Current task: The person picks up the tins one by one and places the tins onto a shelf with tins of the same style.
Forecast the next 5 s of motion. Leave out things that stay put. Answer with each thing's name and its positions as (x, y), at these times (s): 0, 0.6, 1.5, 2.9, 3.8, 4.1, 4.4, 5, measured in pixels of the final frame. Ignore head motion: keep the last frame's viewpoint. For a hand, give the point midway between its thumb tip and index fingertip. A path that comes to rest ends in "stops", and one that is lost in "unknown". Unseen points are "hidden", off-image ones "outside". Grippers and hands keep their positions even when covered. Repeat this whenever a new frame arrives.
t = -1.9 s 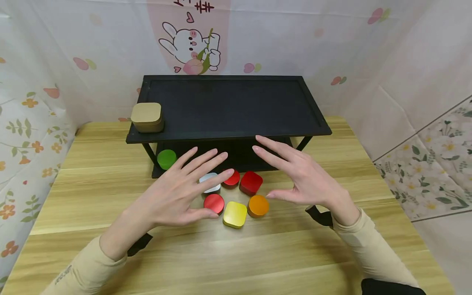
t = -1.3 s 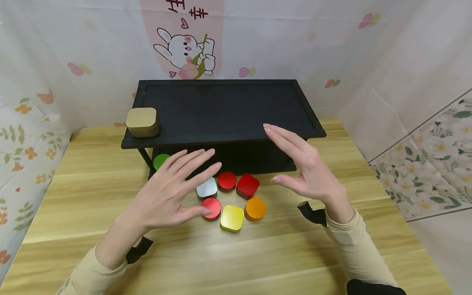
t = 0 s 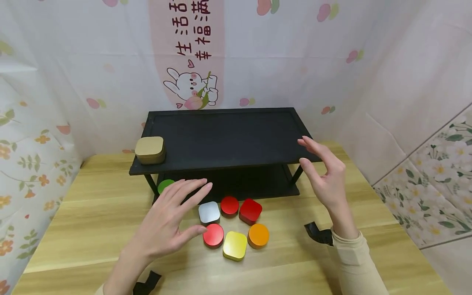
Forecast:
right hand: (305, 148) (317, 145) stops

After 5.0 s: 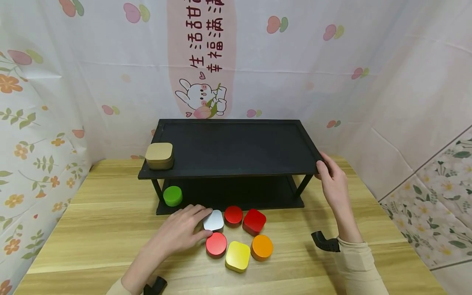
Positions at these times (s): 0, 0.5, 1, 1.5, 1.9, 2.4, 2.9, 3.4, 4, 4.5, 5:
silver square tin: (214, 221) (214, 221) (213, 221) (213, 220) (213, 220) (209, 219) (207, 217) (208, 211) (214, 203) (217, 190) (218, 170)
left hand: (214, 224) (213, 222) (214, 222) (214, 222) (213, 223) (210, 221) (208, 220) (209, 214) (214, 204) (218, 192) (217, 171)

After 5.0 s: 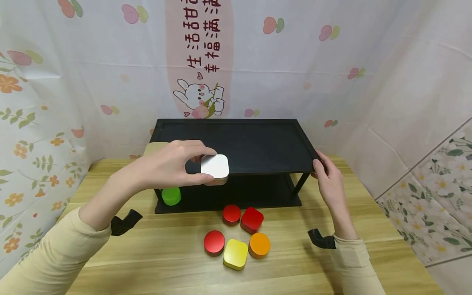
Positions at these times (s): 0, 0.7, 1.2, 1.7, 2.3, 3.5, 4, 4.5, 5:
silver square tin: (215, 169) (210, 154) (206, 152) (201, 152) stops
left hand: (214, 170) (210, 153) (206, 151) (202, 150) (200, 150) (207, 135) (219, 156) (235, 190) (241, 221)

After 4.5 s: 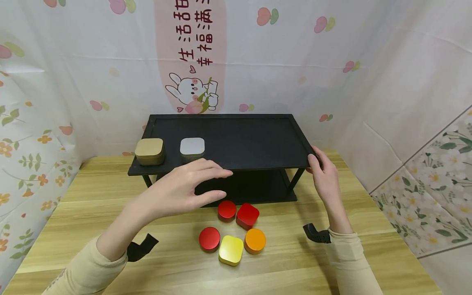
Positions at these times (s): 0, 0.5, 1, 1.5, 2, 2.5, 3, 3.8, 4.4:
left hand: (230, 188) (236, 218) (243, 235) (244, 242) (244, 246) (242, 249) stops

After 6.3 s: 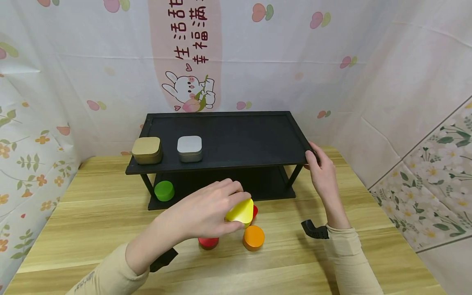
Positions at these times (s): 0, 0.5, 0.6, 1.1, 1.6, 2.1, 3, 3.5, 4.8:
yellow square tin: (239, 211) (241, 195) (241, 192) (241, 175) (239, 157) (236, 146) (233, 144) stops
left hand: (248, 213) (249, 197) (249, 194) (249, 176) (247, 157) (243, 146) (239, 143) stops

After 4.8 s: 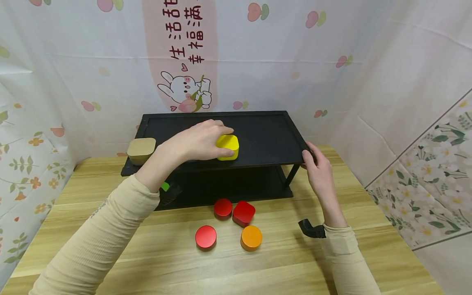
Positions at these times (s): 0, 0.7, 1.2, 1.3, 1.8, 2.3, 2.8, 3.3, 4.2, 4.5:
left hand: (234, 143) (243, 143) (254, 160) (255, 164) (261, 185) (265, 195) (264, 198) (259, 201) (252, 211) (251, 212)

